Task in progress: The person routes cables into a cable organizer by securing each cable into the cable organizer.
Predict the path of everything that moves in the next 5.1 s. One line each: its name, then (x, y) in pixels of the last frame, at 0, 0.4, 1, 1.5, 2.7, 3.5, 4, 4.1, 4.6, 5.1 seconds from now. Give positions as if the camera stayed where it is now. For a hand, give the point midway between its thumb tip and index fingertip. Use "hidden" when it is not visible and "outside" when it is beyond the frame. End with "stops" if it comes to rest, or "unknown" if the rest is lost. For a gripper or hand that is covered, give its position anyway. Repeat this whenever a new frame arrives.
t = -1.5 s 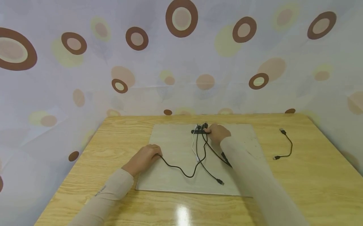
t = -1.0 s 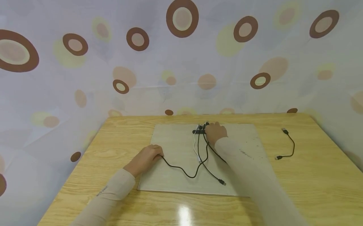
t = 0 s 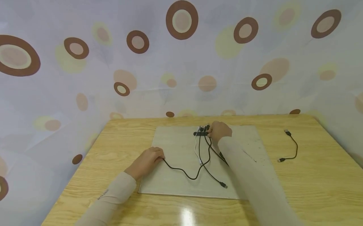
left hand: (169, 158) (169, 158) (169, 157) (169, 157) (168, 157) (168, 157) (169, 157) (168, 157) (171, 155) (191, 158)
right hand: (211, 134) (212, 136) (212, 134) (213, 130) (214, 132) (214, 131) (214, 132) (215, 132) (215, 131) (238, 120)

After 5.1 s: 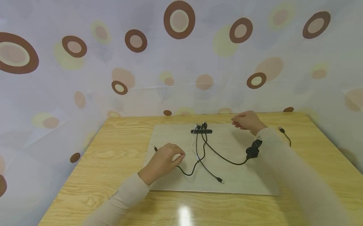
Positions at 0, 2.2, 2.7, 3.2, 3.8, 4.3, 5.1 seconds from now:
short black USB cable: (290, 141) hidden (286, 143) (280, 140) (260, 142) (251, 144) (234, 143)
left hand: (189, 154) (260, 177) (262, 175) (261, 164) (252, 156) (246, 157) (230, 158)

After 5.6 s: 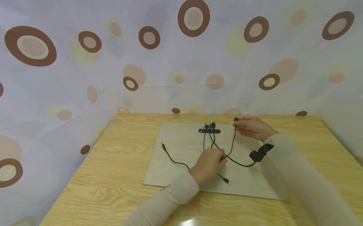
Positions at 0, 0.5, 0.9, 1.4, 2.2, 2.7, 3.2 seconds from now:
short black USB cable: (233, 142) (232, 142) (225, 142) (220, 142) stops
left hand: (228, 158) (225, 159) (224, 159) (220, 156) stops
right hand: (235, 122) (232, 121) (226, 123) (223, 124) (221, 123) (220, 125) (221, 126)

